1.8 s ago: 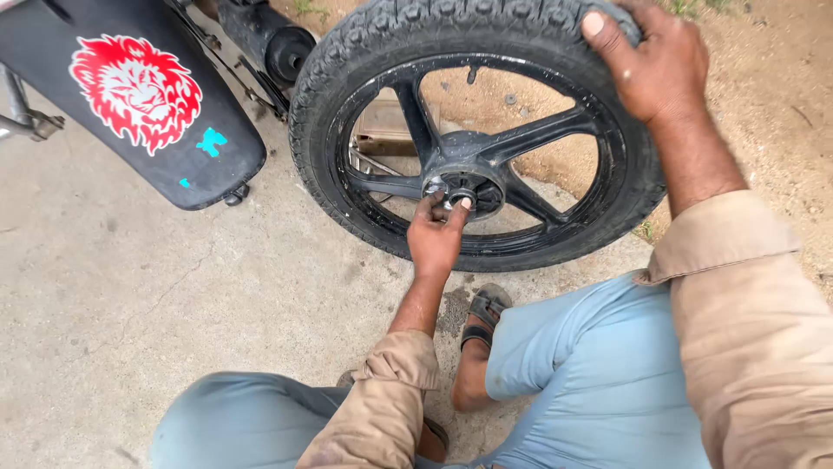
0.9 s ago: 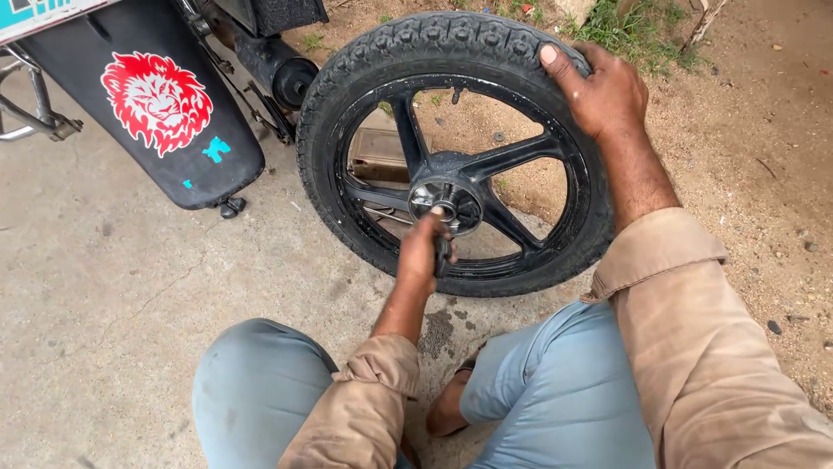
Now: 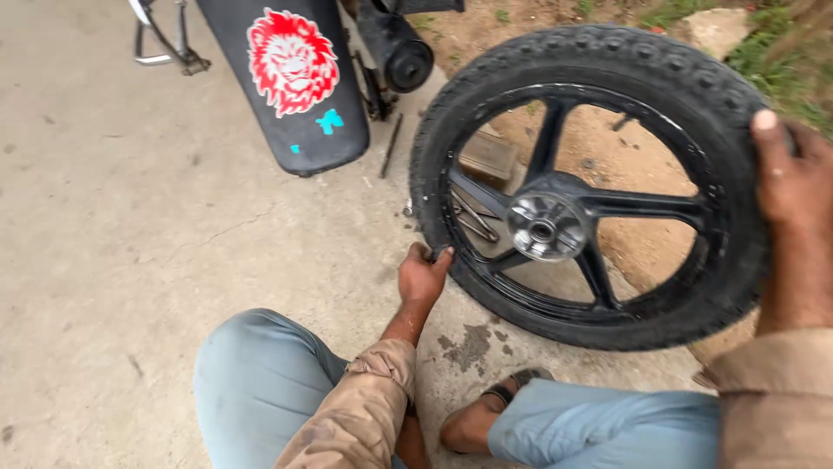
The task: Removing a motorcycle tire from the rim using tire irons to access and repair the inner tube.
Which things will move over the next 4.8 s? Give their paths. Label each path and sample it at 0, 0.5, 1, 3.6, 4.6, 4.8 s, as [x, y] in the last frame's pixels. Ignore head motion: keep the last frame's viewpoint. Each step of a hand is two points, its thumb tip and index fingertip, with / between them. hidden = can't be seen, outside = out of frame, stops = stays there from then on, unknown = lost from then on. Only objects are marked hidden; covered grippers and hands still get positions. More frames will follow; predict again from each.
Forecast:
black five-spoke motorcycle wheel with tire: [586, 189] [589, 165] [592, 135] [653, 267] [650, 439] [575, 448]
black rubber hub dampers: [427, 255] [362, 180] [306, 116] stops
left hand: [451, 250]/[428, 255] [333, 180]/[322, 194] [440, 75]/[452, 60] [807, 240]/outside [581, 305]/[553, 315] [549, 339]/[529, 337]

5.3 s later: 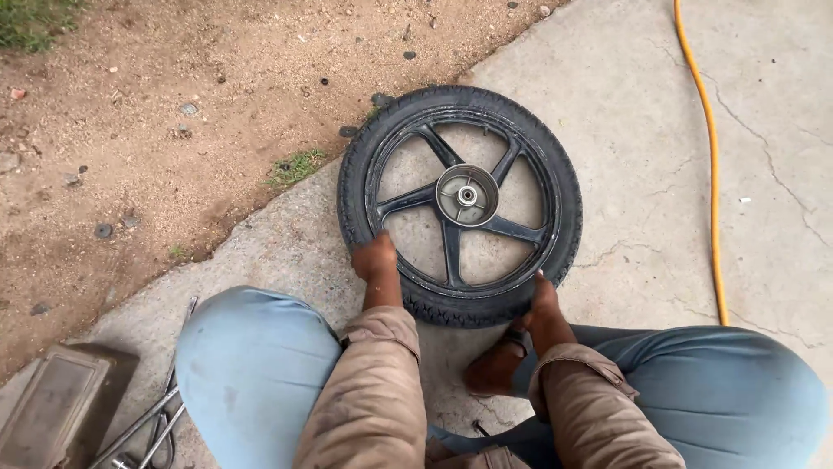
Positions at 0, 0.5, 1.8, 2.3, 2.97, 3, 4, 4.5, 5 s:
black five-spoke motorcycle wheel with tire: [461, 205] [472, 210] [494, 212] [544, 227] [503, 216] [502, 220] [490, 218] [485, 215] [480, 214]
straight steel tire iron with socket end: [137, 427] hidden [236, 328] [417, 143] [623, 178] [619, 183] [612, 228] [607, 240] [571, 254]
thin tire iron with looped handle: [174, 378] hidden [249, 291] [457, 51] [618, 103] [617, 108] [609, 170] [593, 184] [565, 221]
left hand: [384, 224]/[361, 240] [292, 110]/[274, 117] [241, 330]/[239, 321] [411, 112]/[416, 100] [441, 253]/[431, 218] [440, 252]/[432, 217] [447, 255]/[438, 251] [442, 269]/[437, 269] [459, 282]/[449, 281]
right hand: [542, 270]/[528, 284] [490, 263]/[498, 257] [510, 287]/[512, 283] [408, 216]/[429, 165] [588, 181]/[592, 183] [587, 183]/[591, 186] [594, 211]/[597, 218] [590, 226]/[592, 234] [563, 254]/[572, 256]

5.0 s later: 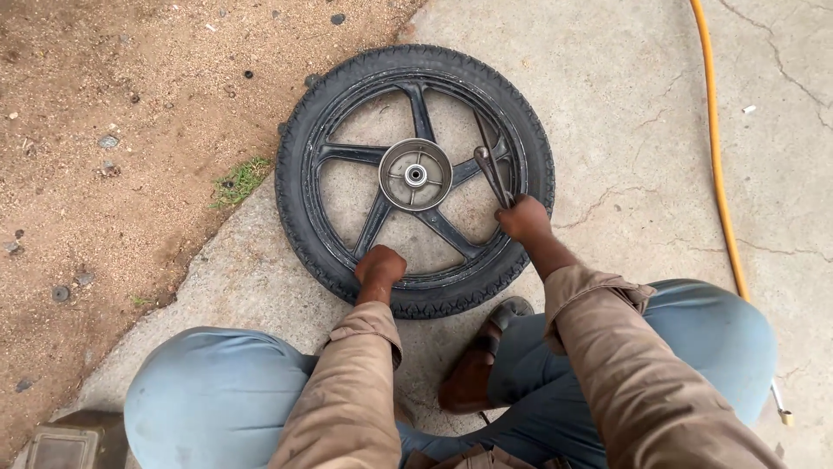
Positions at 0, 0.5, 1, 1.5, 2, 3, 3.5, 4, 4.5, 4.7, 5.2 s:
straight steel tire iron with socket end: [513, 208] [491, 226] [495, 242] stops
thin tire iron with looped handle: [498, 176] [480, 189] [484, 197] stops
left hand: [399, 262]/[390, 262] [407, 261]/[390, 258] [397, 267]/[393, 265] [396, 262]/[393, 262] [397, 262]/[397, 270] [400, 264]/[396, 262] [404, 263]/[395, 258] [402, 266]/[391, 262] [408, 249]/[398, 268] [411, 255]/[404, 281] [415, 255]/[407, 277]
right hand: [499, 214]/[512, 213] [484, 240]/[503, 216] [451, 239]/[457, 220] [426, 286]/[433, 266] [430, 320]/[427, 261] [429, 321]/[426, 264] [428, 321]/[424, 264] [427, 331]/[421, 273] [431, 336]/[421, 281] stops

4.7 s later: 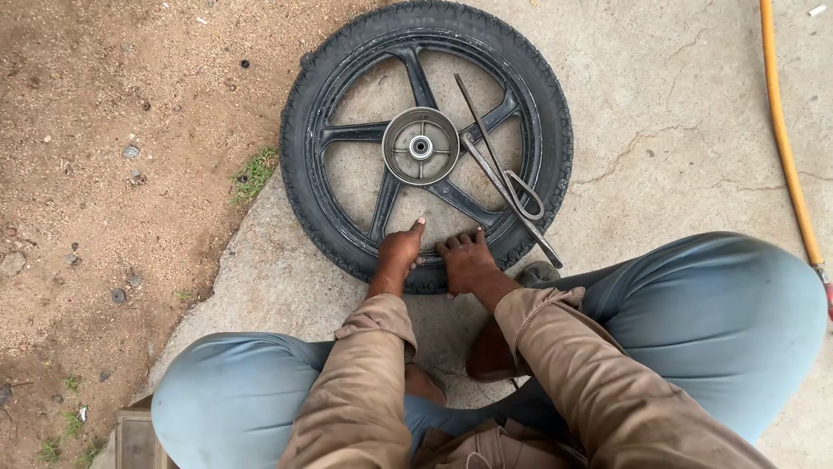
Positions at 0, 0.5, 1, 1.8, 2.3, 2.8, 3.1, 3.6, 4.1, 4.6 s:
black five-spoke motorcycle wheel with tire: [426, 147] [424, 146] [425, 151] [416, 148] [419, 155] [410, 156] [407, 156] [408, 160] [402, 167] [423, 144]
left hand: [424, 220]/[422, 247] [428, 220]/[425, 243] [412, 211]/[416, 236] [430, 226]/[425, 254] [427, 227]/[420, 243] [416, 215]/[414, 235] [420, 224]/[417, 242] [409, 221]/[404, 237] [413, 230]/[409, 245] [404, 220]/[409, 236]

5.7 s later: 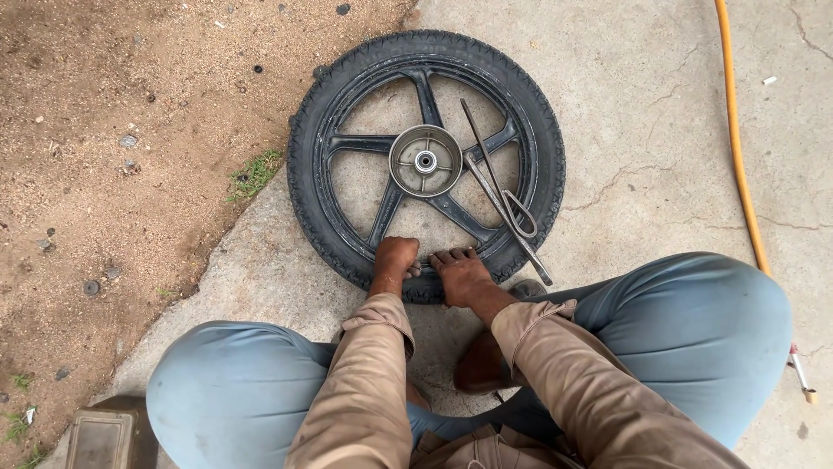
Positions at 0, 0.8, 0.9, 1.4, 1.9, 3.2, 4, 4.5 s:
black five-spoke motorcycle wheel with tire: [427, 165] [425, 169] [428, 168] [433, 169] [431, 171] [388, 124] [414, 171] [414, 169]
straight steel tire iron with socket end: [508, 219] [499, 221] [499, 219] [509, 212] [485, 205] [396, 104] outside outside
thin tire iron with looped handle: [495, 176] [489, 175] [491, 176] [496, 180] [458, 155] [296, 11] [319, 53] [312, 56]
left hand: [414, 243]/[416, 257] [404, 251]/[401, 251] [403, 250]/[399, 252] [376, 246]/[332, 264] [344, 200]/[322, 199] outside [363, 51]/[346, 51] [354, 59]/[342, 56]
right hand: [445, 307]/[433, 255] [493, 230]/[515, 204] [496, 229]/[512, 209] [487, 203]/[493, 203] [464, 193]/[469, 199] [406, 127]/[398, 90] outside outside

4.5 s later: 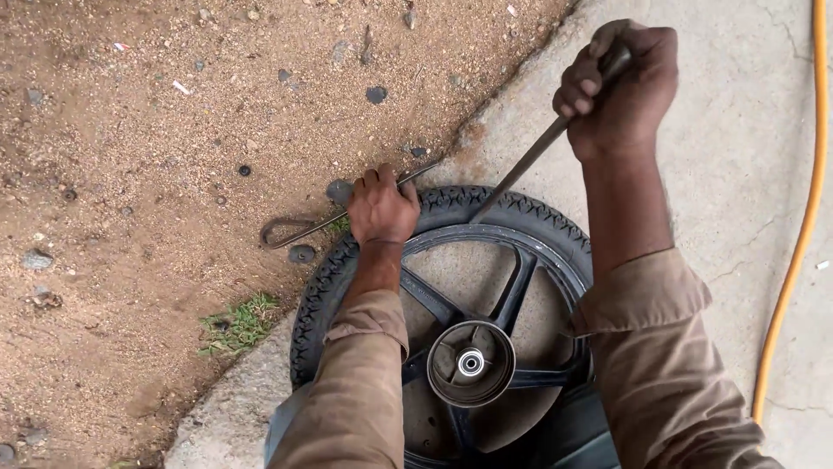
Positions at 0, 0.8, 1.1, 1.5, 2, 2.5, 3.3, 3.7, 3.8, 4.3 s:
black five-spoke motorcycle wheel with tire: [456, 349] [451, 350] [456, 348] [457, 348] [460, 352] [466, 370] stops
straight steel tire iron with socket end: [553, 133] [560, 139] [532, 132] [538, 196] [540, 218] [527, 197] [513, 250] [519, 268] [518, 269] [527, 272]
thin tire iron with looped handle: [351, 208] [349, 210] [352, 210] [349, 207] [360, 207] [346, 240] [363, 244] [372, 245] [376, 235] [387, 255]
left hand: [405, 184]/[389, 175] [397, 180]/[384, 178] [400, 180]/[385, 178] [402, 179]/[385, 176] [408, 187]/[389, 173] [356, 251]/[351, 250] [399, 269]/[392, 264] [402, 241]/[384, 245] [402, 241]/[381, 245] [431, 255]/[408, 260]
right hand: [647, 32]/[598, 64] [657, 31]/[611, 73] [615, 9]/[579, 54] [629, 137]/[591, 171] [580, 183]/[566, 195] [535, 187]/[558, 180] [536, 243]/[543, 240] [547, 266]/[546, 268] [549, 276]/[548, 280] [560, 281]/[558, 282]

